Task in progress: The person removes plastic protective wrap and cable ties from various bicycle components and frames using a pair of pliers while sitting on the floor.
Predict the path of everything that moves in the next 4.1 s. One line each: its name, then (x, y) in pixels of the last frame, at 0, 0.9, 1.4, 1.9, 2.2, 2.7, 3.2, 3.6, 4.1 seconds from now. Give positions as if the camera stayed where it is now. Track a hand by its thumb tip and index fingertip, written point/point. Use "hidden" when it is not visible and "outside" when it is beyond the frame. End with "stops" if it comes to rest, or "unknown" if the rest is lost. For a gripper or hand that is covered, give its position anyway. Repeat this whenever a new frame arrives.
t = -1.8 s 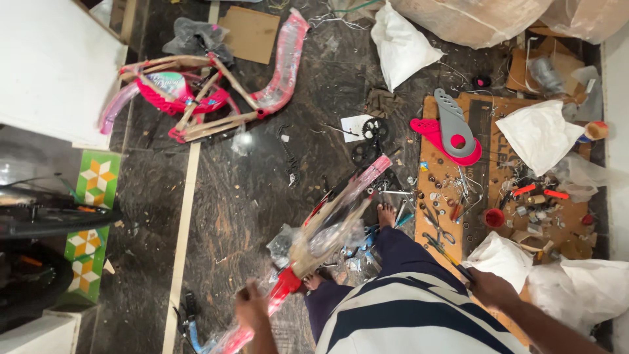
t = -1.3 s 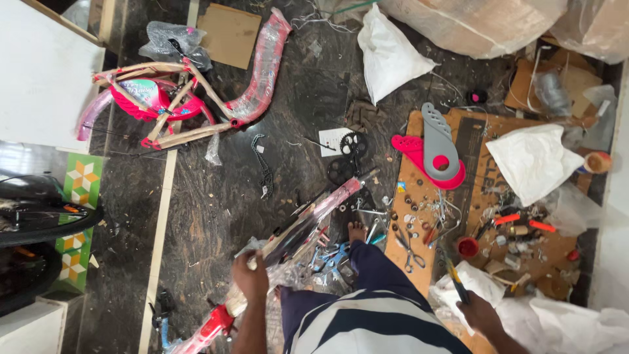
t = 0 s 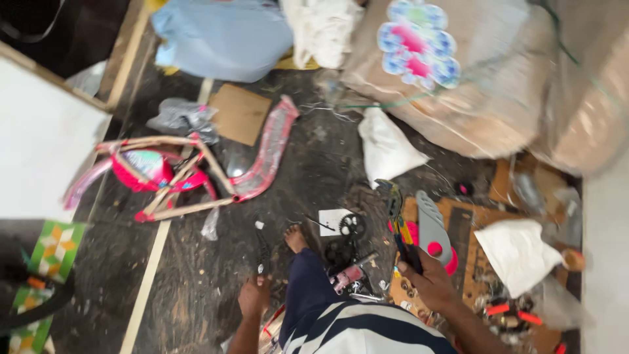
yellow and black pliers: (401, 228) (299, 162) (167, 207) (149, 271) (171, 287) (125, 314) (179, 308) (198, 331) (213, 325)
left hand: (270, 276)/(261, 274) (289, 313)/(291, 322) (247, 328)/(255, 340) (295, 276)/(307, 277) (298, 272)/(308, 271) (237, 294)/(247, 289) (204, 282)/(212, 274) (201, 336)/(205, 322) (227, 318)/(229, 318)
right hand: (400, 262)/(400, 255) (326, 148)/(307, 144) (190, 197)/(172, 195) (169, 238)/(163, 244) (187, 250)/(187, 257) (107, 281)/(110, 279) (142, 301)/(148, 304) (160, 337)/(175, 339) (168, 351)/(182, 350)

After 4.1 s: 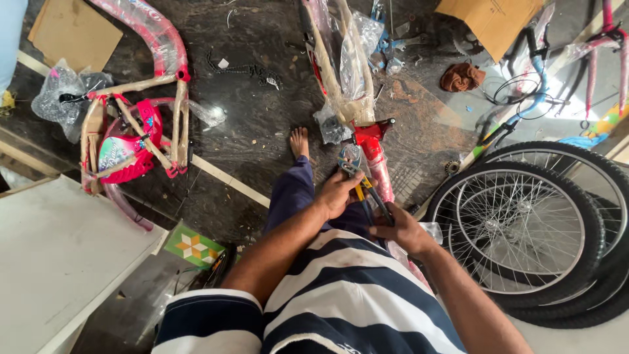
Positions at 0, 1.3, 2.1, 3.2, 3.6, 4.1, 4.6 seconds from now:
yellow and black pliers: (363, 187) (360, 161) (359, 164) (361, 169) (360, 168) (354, 172) (357, 174)
left hand: (361, 173)/(363, 171) (371, 165)/(364, 163) (366, 167)/(367, 169) (378, 178)/(377, 181) (375, 180)/(372, 178) (366, 182)/(366, 183) (369, 180)/(370, 183)
right hand: (372, 228)/(377, 216) (358, 198)/(362, 179) (358, 203)/(371, 195) (357, 208)/(364, 197) (356, 212)/(361, 195) (351, 214)/(357, 189) (360, 215)/(366, 206)

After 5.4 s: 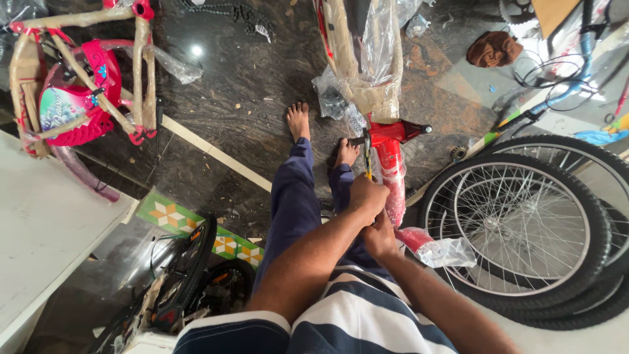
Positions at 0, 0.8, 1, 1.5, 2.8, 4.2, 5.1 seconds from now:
yellow and black pliers: (369, 171) (369, 176) (370, 168) (370, 163) (368, 167) (365, 152) (360, 154)
left hand: (384, 189)/(380, 183) (379, 175)/(373, 169) (378, 176)/(374, 171) (387, 177)/(388, 181) (388, 186)/(386, 186) (374, 165)/(377, 163) (376, 159)/(374, 147)
right hand: (360, 224)/(366, 199) (366, 199)/(362, 187) (359, 213)/(364, 193) (361, 223)/(361, 210) (359, 228)/(357, 216) (357, 203)/(366, 186) (352, 183)/(356, 168)

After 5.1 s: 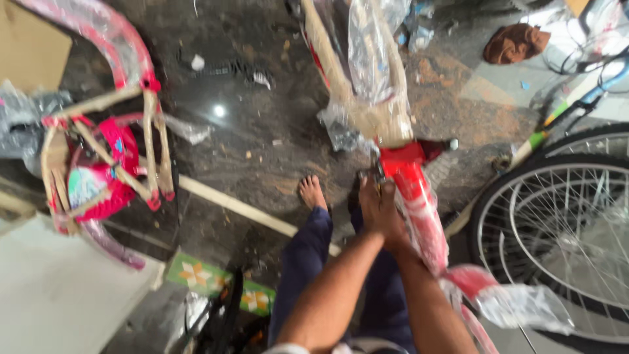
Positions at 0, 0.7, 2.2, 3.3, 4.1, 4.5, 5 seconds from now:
yellow and black pliers: (377, 175) (377, 185) (391, 137) (392, 124) (405, 153) (374, 154) (370, 176)
left hand: (391, 180)/(389, 166) (393, 204)/(388, 199) (400, 188)/(392, 153) (395, 179)/(392, 140) (412, 191)/(408, 166) (382, 169)/(369, 149) (366, 196)/(357, 178)
right hand: (375, 207)/(379, 190) (375, 222)/(377, 203) (378, 154)/(382, 140) (377, 136)/(376, 121) (399, 184)/(400, 165) (370, 184)/(370, 172) (369, 208)/(369, 189)

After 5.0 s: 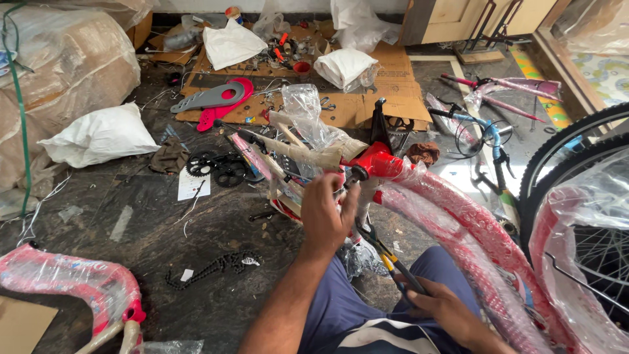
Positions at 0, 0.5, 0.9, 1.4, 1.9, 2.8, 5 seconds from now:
yellow and black pliers: (387, 260) (442, 193) (405, 100) (366, 115) (352, 112) (345, 111) hidden
left hand: (359, 188)/(342, 179) (436, 208)/(422, 182) (413, 91)/(407, 89) (348, 91)/(355, 97) (377, 118)/(349, 103) (375, 113)/(343, 105) (402, 220)/(381, 220)
right hand: (412, 294)/(399, 281) (472, 210)/(475, 186) outside/(417, 2) (358, 19)/(328, 40) (338, 29)/(315, 28) (321, 26)/(300, 42) unknown

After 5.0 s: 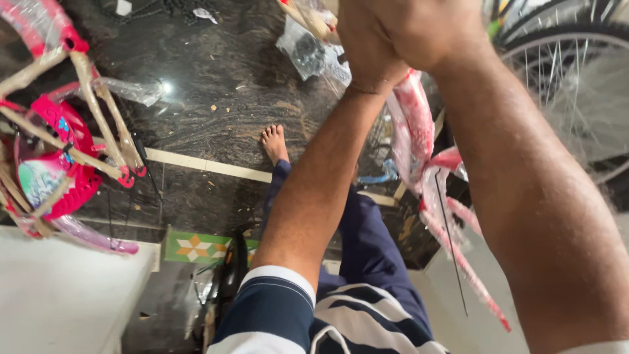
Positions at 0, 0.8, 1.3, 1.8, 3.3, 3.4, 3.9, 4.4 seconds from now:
yellow and black pliers: hidden (329, 3) outside (335, 47) outside outside (350, 60) (314, 72)
left hand: (415, 7)/outside outside outside (452, 24)/outside outside outside (438, 24)/(407, 1) (428, 5)/outside

